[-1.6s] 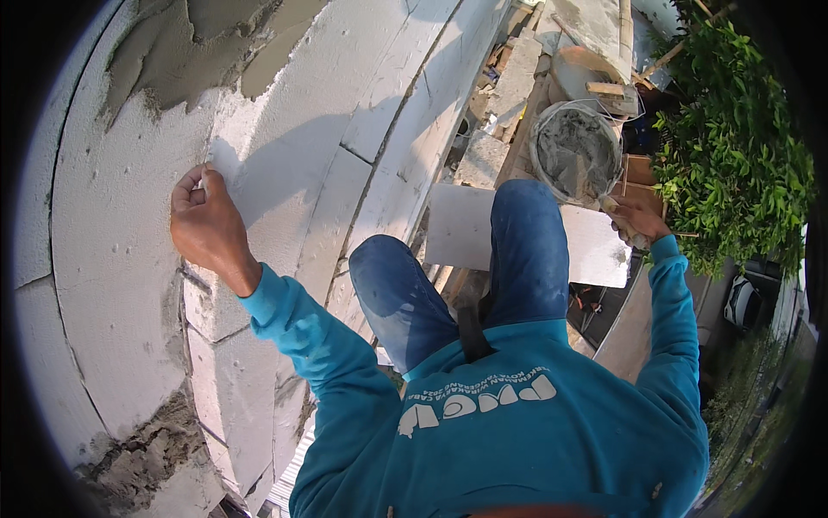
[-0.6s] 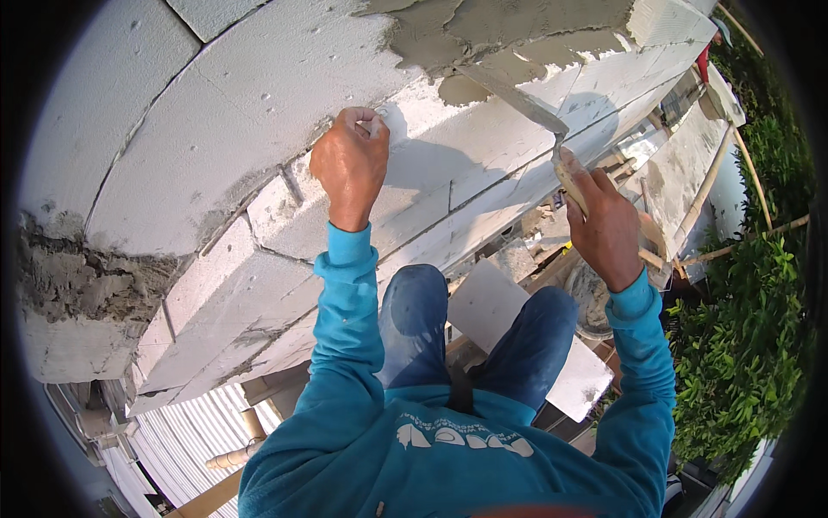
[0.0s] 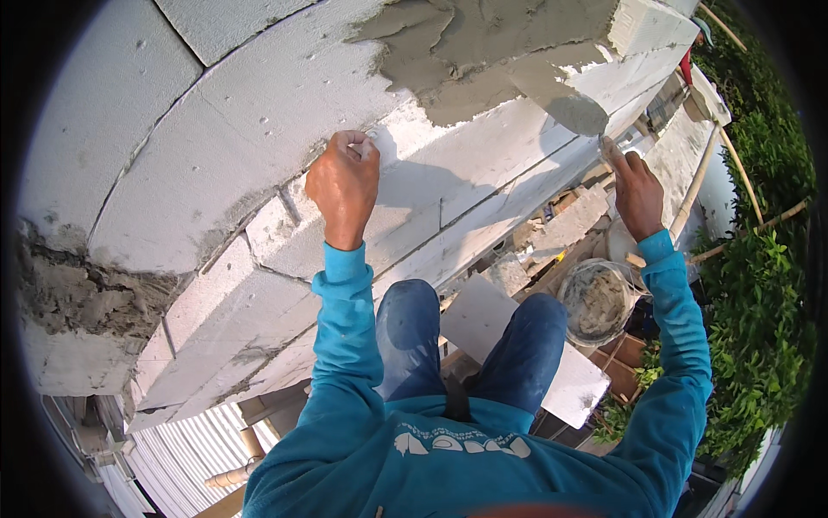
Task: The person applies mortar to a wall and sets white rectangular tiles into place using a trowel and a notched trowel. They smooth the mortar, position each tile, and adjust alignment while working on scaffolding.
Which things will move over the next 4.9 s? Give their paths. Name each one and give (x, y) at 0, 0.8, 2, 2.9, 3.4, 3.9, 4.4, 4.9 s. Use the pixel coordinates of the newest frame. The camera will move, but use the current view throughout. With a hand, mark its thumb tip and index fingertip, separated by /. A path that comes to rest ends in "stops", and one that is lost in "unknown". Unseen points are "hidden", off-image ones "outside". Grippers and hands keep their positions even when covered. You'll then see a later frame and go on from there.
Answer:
pointed mortar trowel with wooden handle: (577, 114) (585, 101) (591, 337) (623, 64) (669, 141) (622, 321) (589, 334) (602, 347)
left hand: (368, 146)/(361, 142) (366, 146)/(358, 141) (355, 140)/(343, 138) (362, 145)/(355, 141) (363, 142)/(355, 138) (353, 140)/(342, 137) (352, 138)/(340, 136) (356, 154)/(348, 151)
right hand: (626, 177)/(610, 139) (582, 172)/(595, 142) (602, 356)/(601, 361) (619, 109)/(628, 101) (658, 207)/(670, 184) (633, 355)/(644, 340) (585, 364)/(594, 350) (578, 374)/(593, 369)

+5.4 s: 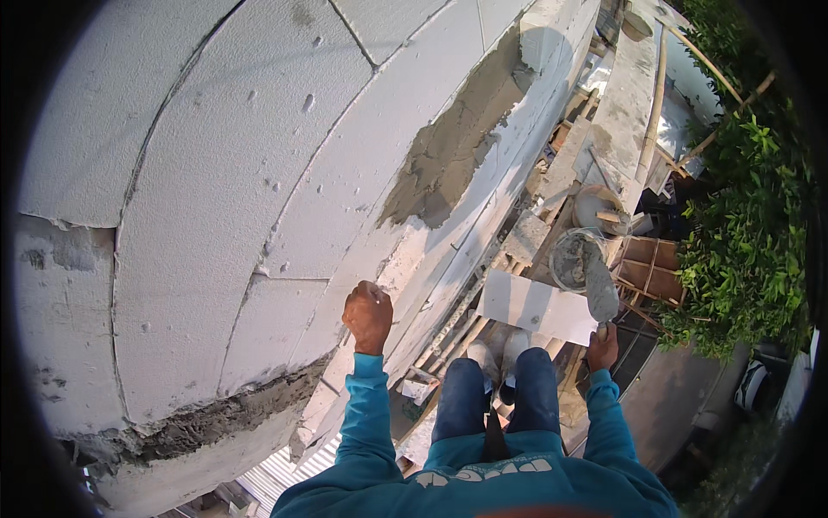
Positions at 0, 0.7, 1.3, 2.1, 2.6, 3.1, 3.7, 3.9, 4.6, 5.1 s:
pointed mortar trowel with wooden handle: (602, 293) (591, 162) (549, 81) (567, 31) (571, 37) (620, 230) (594, 272) (586, 278) (572, 281) (560, 324)
left hand: (379, 294)/(374, 289) (129, 106)/(82, 92) (78, 168)/(52, 185) (95, 178)/(59, 215) (87, 159)/(42, 195) (96, 162)/(55, 196) (110, 213)/(70, 226) (107, 214)/(66, 222) (105, 217)/(63, 208) (331, 290)/(294, 252)
right hand: (592, 334)/(605, 321) (599, 210)/(610, 193) (560, 111)/(569, 106) (588, 45)/(593, 48) (590, 43)/(603, 51) (623, 255)/(627, 253) (590, 296)/(593, 296) (577, 297)/(583, 299) (567, 302)/(565, 303) (558, 357)/(567, 351)

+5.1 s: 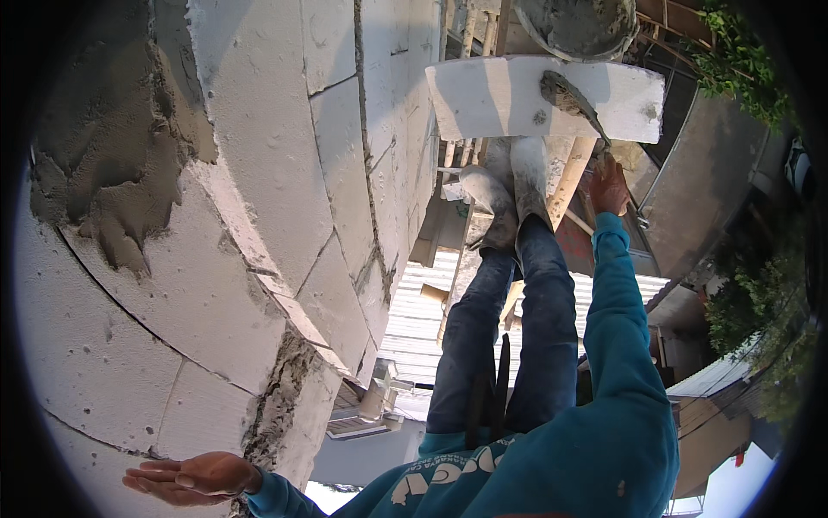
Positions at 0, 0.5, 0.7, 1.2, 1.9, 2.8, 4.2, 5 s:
pointed mortar trowel with wooden handle: (582, 109) (584, 133) (543, 121) (565, 114) (648, 138) (488, 111) (521, 148) (601, 138)
left hand: (179, 473)/(145, 468) (469, 238)/(461, 222) (474, 228)/(467, 216) (487, 215)/(478, 204) (475, 204)/(461, 192) (487, 207)/(475, 194) (493, 203)/(482, 190) (490, 201)/(480, 188)
right hand: (595, 165)/(608, 154) (574, 165)/(570, 178) (545, 163)/(548, 171) (579, 151)/(593, 150) (632, 158)/(638, 165) (498, 146)/(508, 149) (547, 172)/(558, 163) (592, 179)/(603, 170)

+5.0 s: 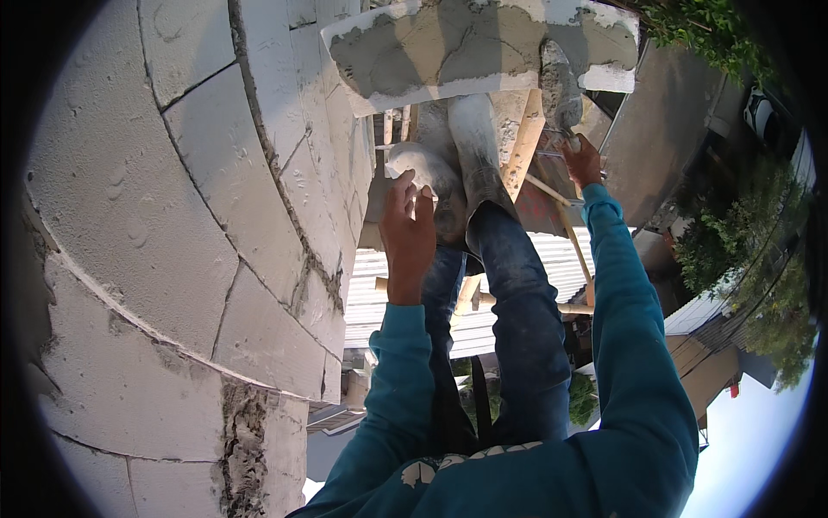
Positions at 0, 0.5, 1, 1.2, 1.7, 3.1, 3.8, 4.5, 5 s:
pointed mortar trowel with wooden handle: (560, 93) (556, 95) (593, 117) (577, 77) (557, 48) (610, 79) (392, 65) (442, 108) outside
left hand: (425, 189)/(410, 173) (421, 184)/(404, 167) (415, 185)/(401, 170) (420, 189)/(406, 172) (414, 189)/(403, 173) (407, 186)/(394, 169) (424, 197)/(409, 181) (419, 188)/(405, 172) (416, 180)/(403, 164)
right hand: (553, 142)/(565, 131) (558, 137)/(573, 130) (574, 149)/(582, 150) (556, 116)/(556, 124) (552, 91)/(568, 92) (593, 108)/(594, 119) (413, 112)/(428, 103) (491, 129)/(497, 113) (642, 46)/(656, 31)

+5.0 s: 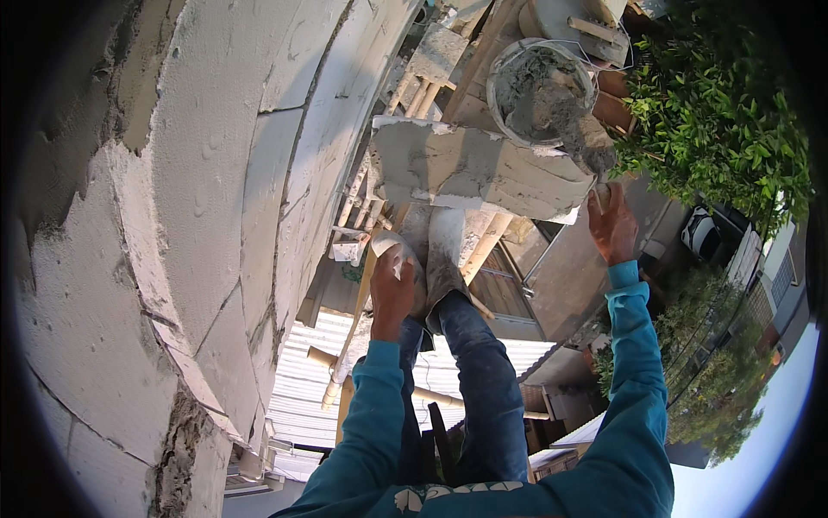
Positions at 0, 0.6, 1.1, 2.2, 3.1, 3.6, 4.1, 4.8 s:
pointed mortar trowel with wooden handle: (591, 148) (596, 63) stops
rectangular notched trowel: (595, 35) (595, 31) (616, 32) outside outside outside (630, 187) (541, 192)
left hand: (408, 261)/(399, 246) (368, 242)/(359, 225) (340, 224)/(330, 204) (347, 153)/(341, 139) (321, 172)/(315, 161) (334, 160)/(326, 149) (362, 150)/(375, 144) (369, 169)/(380, 160)
right hand: (592, 196)/(605, 185) (604, 35)/(608, 21) (634, 30)/(629, 13) outside outside (582, 3)/outside (655, 200)/(658, 187) (551, 198)/(561, 196)

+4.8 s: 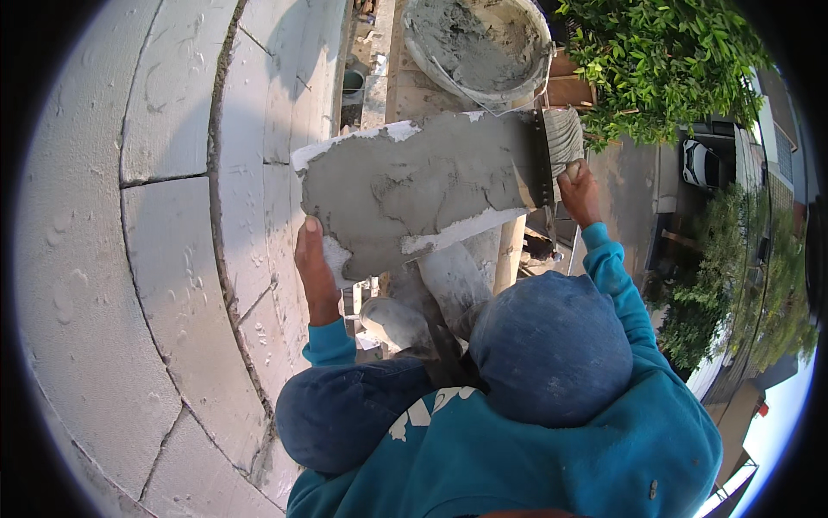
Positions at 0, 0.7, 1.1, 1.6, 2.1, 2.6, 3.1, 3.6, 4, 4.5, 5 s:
rectangular notched trowel: (547, 166) (380, 234) (352, 284) (465, 223) (523, 191) (480, 240) (368, 212) (400, 204) (383, 217) (409, 202) (304, 231)
left hand: (308, 221)/(326, 209) (318, 219)/(336, 209) (301, 238)/(320, 216) (297, 224)/(317, 199) (295, 237)/(300, 198) (339, 255)/(283, 223) (288, 262)/(254, 236) (276, 243)/(292, 210) (275, 236)/(304, 207) (293, 223)/(321, 198) (299, 234)/(322, 212)
right hand: (561, 175)/(571, 168) (416, 220)/(422, 200) (385, 265)/(381, 242) (501, 231)/(506, 216) (544, 202)/(546, 187) (514, 236)/(509, 219) (410, 176)/(381, 156) (434, 175)/(424, 160) (420, 194)/(417, 172) (430, 205)/(441, 196) (320, 235)/(328, 217)

